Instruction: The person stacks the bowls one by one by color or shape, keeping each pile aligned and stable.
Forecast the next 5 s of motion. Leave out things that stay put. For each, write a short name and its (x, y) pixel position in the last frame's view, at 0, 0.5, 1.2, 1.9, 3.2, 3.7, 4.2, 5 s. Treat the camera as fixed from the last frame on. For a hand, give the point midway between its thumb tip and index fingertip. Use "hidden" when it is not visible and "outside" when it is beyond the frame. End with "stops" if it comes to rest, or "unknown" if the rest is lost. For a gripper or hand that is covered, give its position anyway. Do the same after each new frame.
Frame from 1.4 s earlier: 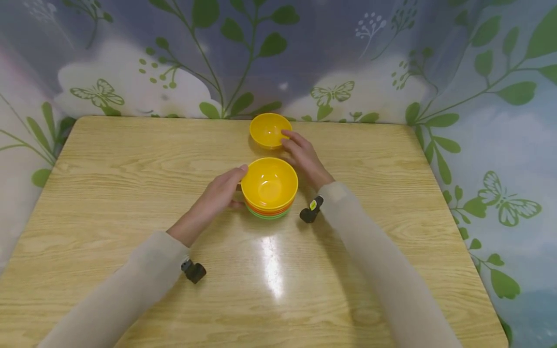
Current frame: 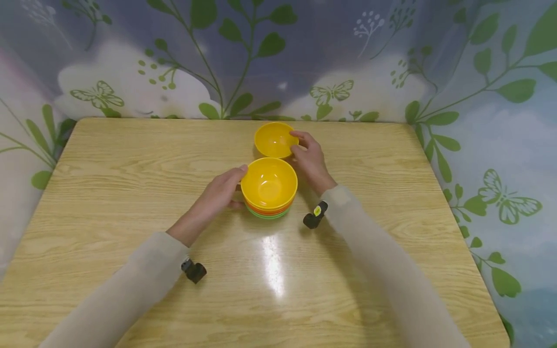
yellow plastic bowl: (276, 140) (279, 140) (289, 136) (289, 139) (277, 164) (274, 172) (270, 177) (269, 180)
right hand: (291, 142) (294, 140) (306, 135) (306, 134) (293, 151) (289, 156) (285, 161) (284, 166)

